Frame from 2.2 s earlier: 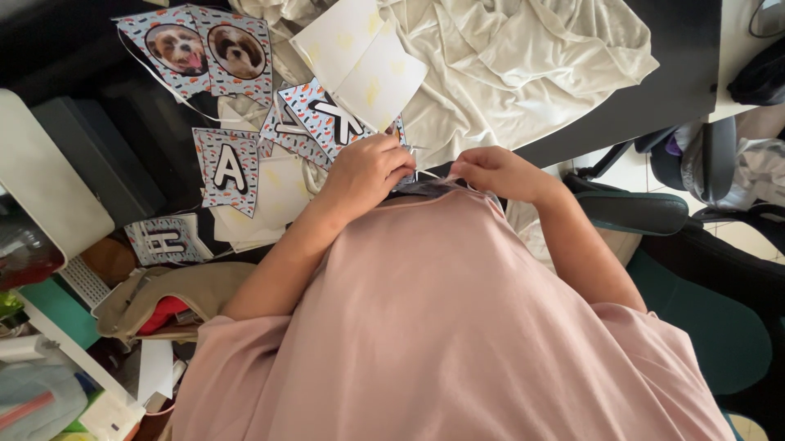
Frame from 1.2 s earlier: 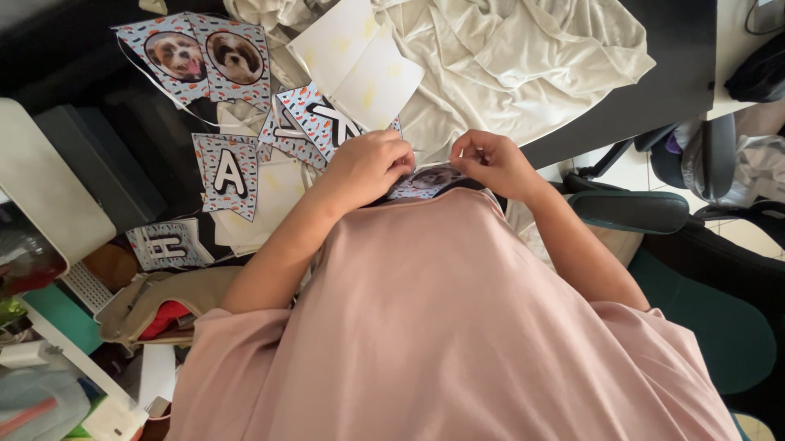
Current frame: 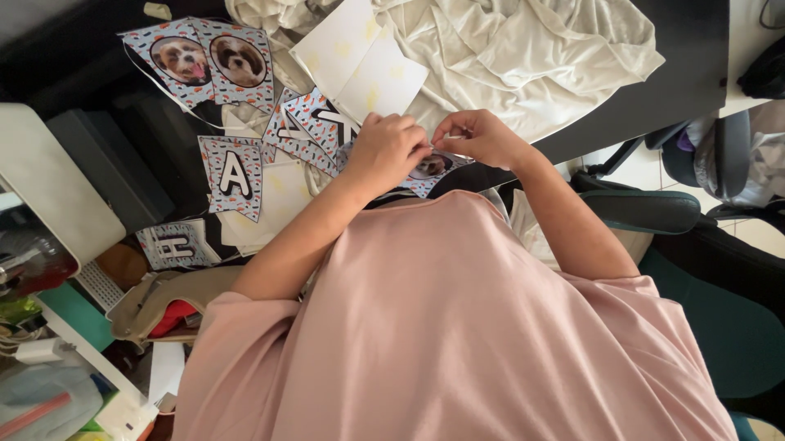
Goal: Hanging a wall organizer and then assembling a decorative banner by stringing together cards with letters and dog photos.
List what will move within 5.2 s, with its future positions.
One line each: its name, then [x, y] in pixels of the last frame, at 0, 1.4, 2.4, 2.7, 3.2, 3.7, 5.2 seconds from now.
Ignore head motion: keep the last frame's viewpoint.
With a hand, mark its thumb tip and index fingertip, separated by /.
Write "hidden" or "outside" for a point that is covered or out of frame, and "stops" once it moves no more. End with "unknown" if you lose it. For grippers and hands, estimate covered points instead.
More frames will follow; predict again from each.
banner of letter and dog photo cards on white ribbon: [324, 130] [345, 137] stops
left hand: [429, 152]/[419, 148] [408, 184]/[410, 178] [403, 167]/[402, 164] [402, 177]/[408, 169] [406, 176]/[403, 171] [408, 166]/[403, 165] [420, 153]/[414, 147]
right hand: [442, 147]/[438, 145] [470, 169]/[471, 166] [465, 162]/[472, 163] [464, 162]/[457, 153] [448, 170]/[447, 162] [466, 162]/[469, 154] [460, 146]/[466, 138]

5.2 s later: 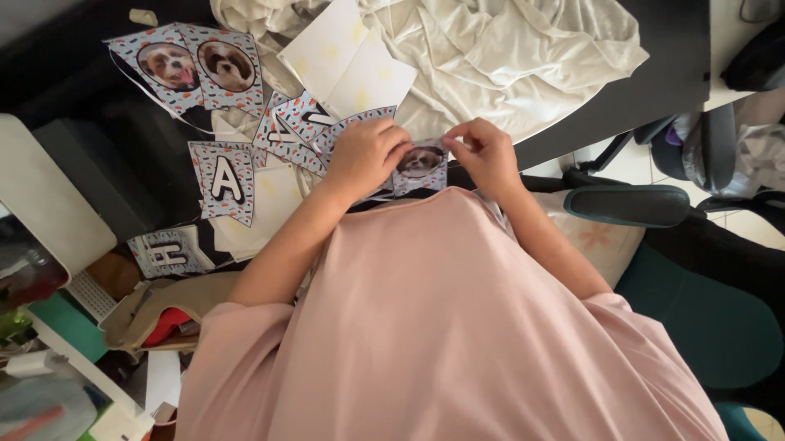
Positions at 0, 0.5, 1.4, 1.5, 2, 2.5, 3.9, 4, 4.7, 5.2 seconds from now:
banner of letter and dog photo cards on white ribbon: [331, 132] [385, 161] [378, 170] [377, 171] [383, 168] [391, 155] [394, 158] [394, 157] [368, 142] [359, 146]
left hand: [408, 150]/[402, 144] [394, 141]/[391, 131] [393, 142]/[391, 132] [392, 144]/[389, 130] [391, 122]/[389, 116] [391, 127]/[385, 99] [393, 125]/[395, 108] [397, 122]/[395, 108] [387, 144]/[390, 114] [378, 170]/[367, 157]
right hand: [448, 143]/[454, 134] [462, 125]/[470, 120] [451, 140]/[458, 132] [451, 138]/[457, 132] [418, 171]/[419, 162] [396, 193]/[403, 189] [409, 165]/[416, 131] [395, 179]/[407, 119] [407, 158]/[431, 114] [411, 158]/[430, 116]

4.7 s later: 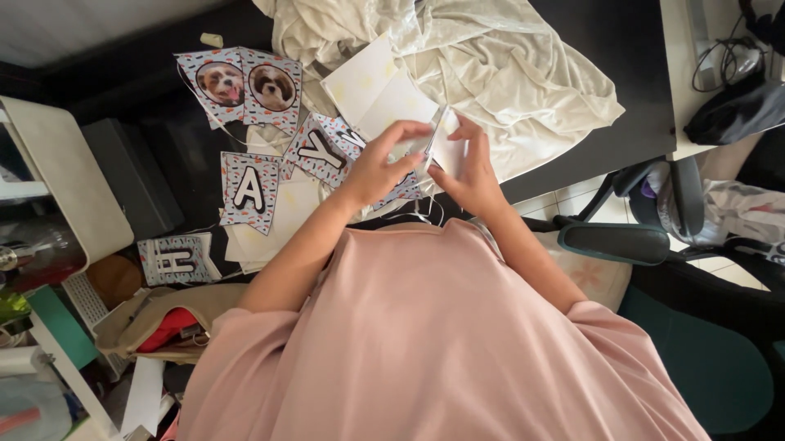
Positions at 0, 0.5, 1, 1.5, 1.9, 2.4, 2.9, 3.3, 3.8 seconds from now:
banner of letter and dog photo cards on white ribbon: [399, 153] [393, 153] [424, 173] [428, 179] [422, 171] [433, 163] stops
left hand: [418, 152]/[422, 128] [414, 167]/[406, 154] [427, 149]/[422, 147] [441, 143]/[424, 137] [410, 154]/[406, 140] [411, 162]/[405, 151] [423, 154]/[411, 137] [423, 156]/[419, 148] [420, 154]/[415, 151]
right hand: [429, 173]/[453, 135] [433, 172]/[451, 138] [452, 164]/[430, 146] [453, 176]/[418, 155] [458, 162]/[439, 141] [470, 150]/[463, 145] [462, 149]/[461, 137] [488, 125]/[490, 125] [491, 125]/[489, 122]

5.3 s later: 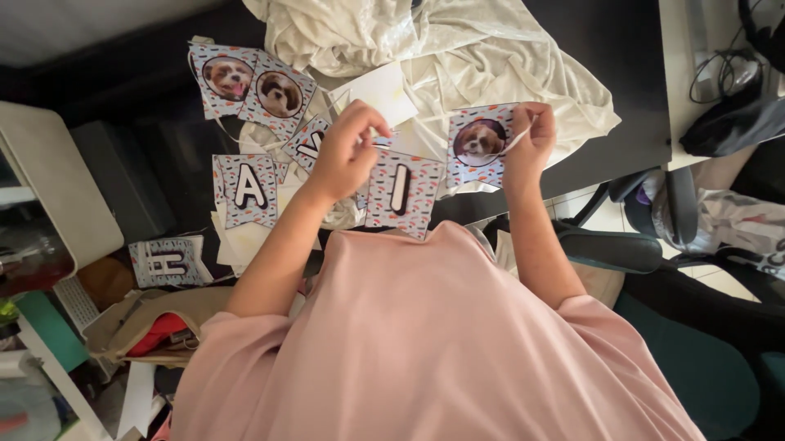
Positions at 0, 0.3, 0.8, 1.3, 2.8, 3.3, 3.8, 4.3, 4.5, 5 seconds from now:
banner of letter and dog photo cards on white ribbon: [399, 178] [376, 174] [366, 165] [365, 162] [386, 160] [399, 162] stops
left hand: [371, 147]/[380, 135] [361, 150]/[351, 138] [350, 139]/[343, 136] [351, 137]/[342, 135] [375, 145]/[366, 143] [426, 103]/[420, 102] [416, 109]/[408, 106] [407, 105]/[397, 95] [408, 107]/[399, 96] [391, 156]/[387, 139]
right hand: [519, 109]/[517, 113] [536, 114]/[535, 120] [515, 116]/[523, 120] [522, 107]/[526, 107] [561, 84]/[560, 83] [519, 72]/[504, 81] [408, 156]/[406, 148] [427, 163]/[420, 153] [406, 160]/[417, 98] [415, 155]/[420, 94]

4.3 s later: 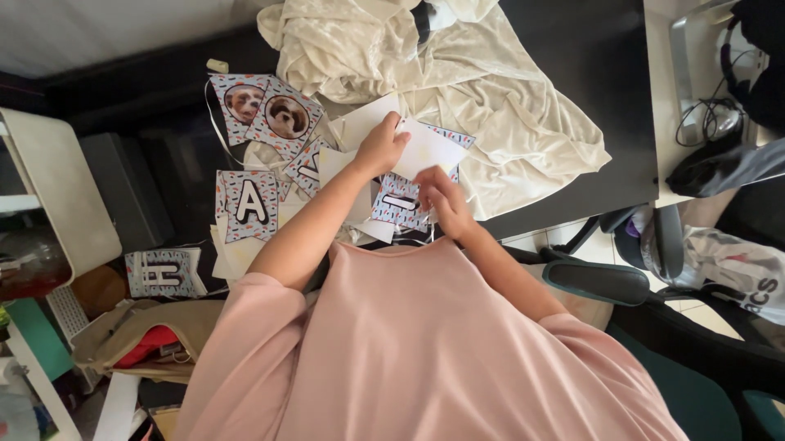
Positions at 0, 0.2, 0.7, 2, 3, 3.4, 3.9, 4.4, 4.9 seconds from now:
banner of letter and dog photo cards on white ribbon: [397, 184] [396, 191] [396, 188] [390, 180] [393, 175] [395, 174] [392, 175] [380, 166] [410, 152]
left hand: [409, 133]/[400, 123] [409, 135]/[401, 124] [391, 182]/[388, 165] [367, 177]/[368, 162] [385, 174]/[376, 173] [381, 174]/[373, 172] [380, 168]/[371, 169] [362, 161]/[367, 131] [427, 149]/[391, 110]
right hand: [426, 191]/[419, 181] [406, 186]/[419, 130] [414, 182]/[422, 126] [415, 174]/[408, 162] [422, 168]/[433, 155] [448, 156]/[448, 152] [440, 158]/[443, 131] [454, 128]/[453, 126] [504, 123]/[502, 121]

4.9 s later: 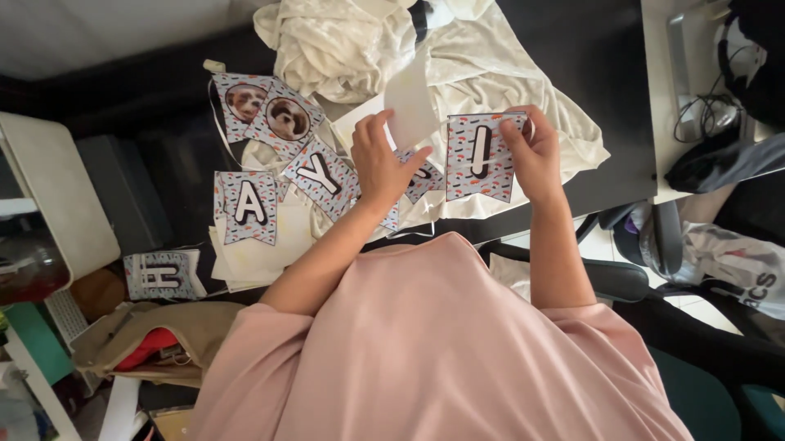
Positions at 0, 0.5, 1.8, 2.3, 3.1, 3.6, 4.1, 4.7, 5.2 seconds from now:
banner of letter and dog photo cards on white ribbon: [411, 153] [428, 146] [414, 165] [424, 169] [405, 173] [405, 172] [382, 150] [371, 162] [370, 165]
left hand: [427, 150]/[391, 111] [411, 166]/[413, 160] [406, 172]/[405, 168] [407, 166]/[400, 167] [392, 170]/[392, 167] [400, 172]/[394, 168] [450, 198]/[450, 183] [440, 180]/[444, 171] [441, 180]/[448, 171]
right hand: [505, 123]/[503, 121] [542, 144]/[543, 141] [532, 163]/[528, 158] [514, 156]/[511, 162] [527, 181]/[521, 178] [524, 182]/[519, 180] [519, 178]/[514, 176] [513, 165]/[511, 162] [510, 166]/[510, 161]

